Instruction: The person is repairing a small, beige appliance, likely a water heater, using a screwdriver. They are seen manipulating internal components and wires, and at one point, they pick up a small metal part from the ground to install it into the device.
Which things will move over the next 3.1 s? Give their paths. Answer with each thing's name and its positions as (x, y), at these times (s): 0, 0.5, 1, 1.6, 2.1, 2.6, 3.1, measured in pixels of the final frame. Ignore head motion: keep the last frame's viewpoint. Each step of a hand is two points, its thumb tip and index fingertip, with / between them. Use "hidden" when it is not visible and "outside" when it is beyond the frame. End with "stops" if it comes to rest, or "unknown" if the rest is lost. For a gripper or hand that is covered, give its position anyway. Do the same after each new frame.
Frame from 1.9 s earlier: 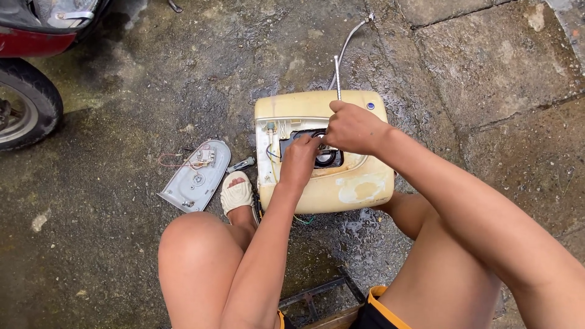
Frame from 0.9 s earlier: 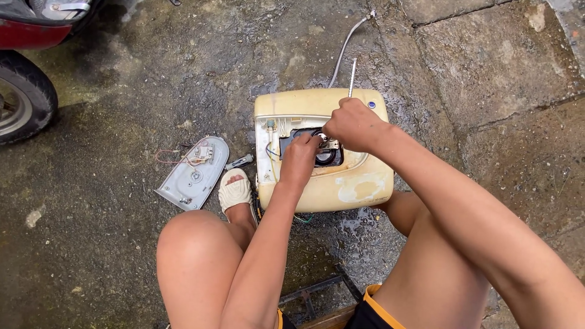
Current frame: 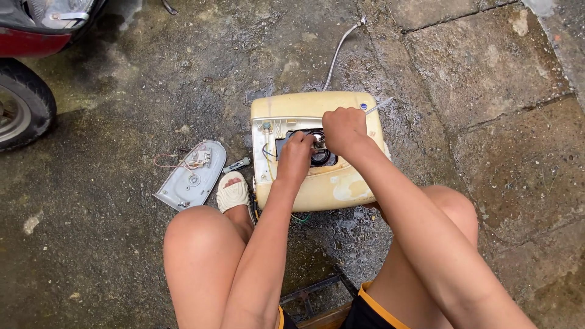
metal screwdriver shaft: (373, 109) (375, 103) (354, 85) (334, 83) (352, 88) (376, 107) (384, 95)
right hand: (335, 134)/(334, 131) (338, 135)/(344, 134) (337, 129)/(345, 136) (327, 128)/(339, 136) (328, 129)/(337, 136) (330, 130)/(337, 131) (339, 129)/(343, 130)

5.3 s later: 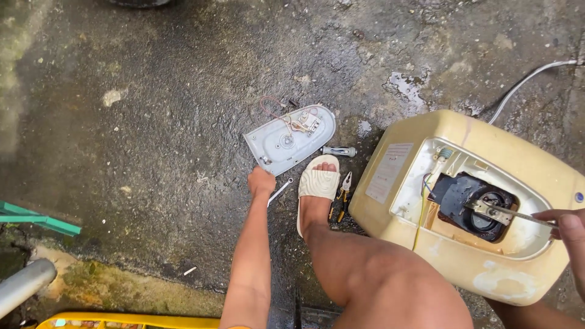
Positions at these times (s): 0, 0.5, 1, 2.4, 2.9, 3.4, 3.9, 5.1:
metal screwdriver shaft: (521, 216) (531, 214) (571, 215) outside outside outside outside outside
yellow-green ground wire: (419, 228) (419, 228) (419, 228) (419, 228) (406, 251) (411, 253) (472, 264) (456, 236)
left hand: (271, 178)/(269, 176) (259, 171)/(257, 167) (266, 175)/(259, 174) (476, 188)/(446, 190) (387, 244)/(405, 237) (397, 246)/(418, 238) (449, 254)/(443, 243) (467, 146)/(460, 146)
right hand: (567, 216)/(541, 220) (567, 218)/(543, 215) outside/(581, 212) outside outside outside outside outside

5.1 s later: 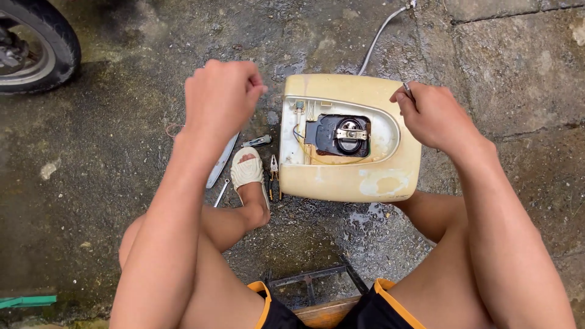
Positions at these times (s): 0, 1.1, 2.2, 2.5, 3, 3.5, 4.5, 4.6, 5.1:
metal screwdriver shaft: (408, 90) (450, 168) (446, 139) (435, 124) (441, 115) (453, 94) (449, 93) (446, 94) (442, 90)
gray thermostat with wires: hidden (216, 118) (376, 110) (371, 91) (351, 97) (342, 129) (323, 130) stops
left hand: (260, 88)/(257, 90) (226, 126)/(207, 121) (339, 145)/(354, 61) (350, 105)/(357, 51) (348, 113)/(347, 81) (325, 154)/(336, 130) (311, 141)/(315, 123) (306, 140)/(314, 125) (303, 140)/(311, 126)
right hand: (403, 95)/(395, 103) (444, 139)/(434, 133) (447, 111)/(434, 111) (432, 100)/(422, 97) (437, 93)/(431, 90) (444, 88)/(437, 85) (440, 83)/(433, 82) (437, 84)/(431, 83) (433, 83)/(426, 83)

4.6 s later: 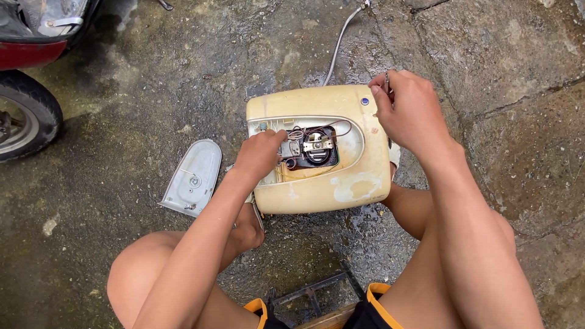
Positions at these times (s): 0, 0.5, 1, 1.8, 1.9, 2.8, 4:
metal screwdriver shaft: (388, 96) (383, 93) (375, 111) (328, 116) (326, 117) (331, 132) (334, 87)
gray and blue screwdriver handle: (240, 163) (240, 163) (240, 163) (240, 163) (240, 163) (225, 139) (252, 84)
left hand: (276, 158)/(281, 142) (275, 159)/(280, 143) (277, 158)/(283, 143) (154, 102)/(141, 62) (128, 136)/(82, 76) (235, 143)/(228, 145) (274, 82)/(251, 69)
right hand: (376, 88)/(372, 88) (372, 88)/(368, 88) (365, 85)/(361, 96) (322, 92)/(315, 106) (320, 95)/(314, 108) (337, 109)/(339, 118) (341, 73)/(340, 78)

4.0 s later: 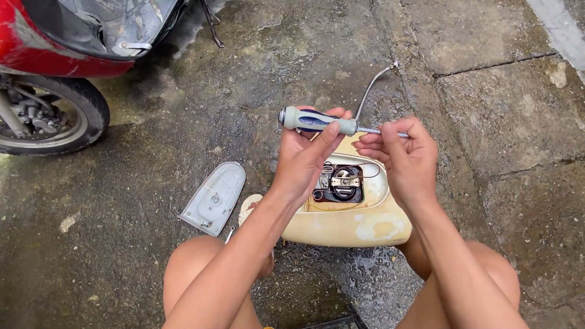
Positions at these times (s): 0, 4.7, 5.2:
metal screwdriver shaft: (380, 133) hidden (373, 109)
gray and blue screwdriver handle: (317, 122) (408, 207) (397, 170)
left hand: (333, 122)/(312, 108) (206, 225)/(209, 232) (199, 175)/(199, 174)
right hand: (389, 122)/(386, 126) (386, 148)/(369, 145) (381, 139)/(364, 127)

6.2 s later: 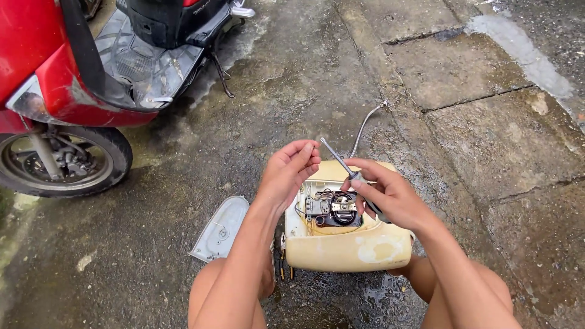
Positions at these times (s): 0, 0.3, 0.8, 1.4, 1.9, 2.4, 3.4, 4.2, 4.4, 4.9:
metal screwdriver shaft: (336, 156) (332, 162) (329, 170) (323, 190) (317, 181) (319, 173) (324, 189) (311, 176) hidden hidden
gray and blue screwdriver handle: (368, 196) (369, 198) (369, 204) (354, 202) (367, 184) (367, 183) (376, 190) (320, 162) (315, 163) (313, 168)
small metal screw: (313, 145) (312, 143) (310, 154) (303, 182) (297, 179) (294, 168) (299, 190) hidden hidden hidden
left hand: (310, 146)/(317, 142) (307, 144)/(312, 141) (309, 151)/(314, 150) (303, 184)/(304, 177) (296, 179)/(296, 175) (276, 146)/(296, 161) (297, 195)/(300, 190) (308, 194)/(305, 193) (308, 196)/(305, 195) (305, 191)/(305, 186)
right hand: (356, 184)/(342, 163) (356, 188)/(341, 168) (355, 195)/(338, 176) (352, 199)/(336, 183) (364, 190)/(369, 167) (367, 182)/(371, 168) (373, 192)/(375, 176) (313, 170)/(316, 152) (308, 172)/(308, 157) (305, 177)/(313, 163)

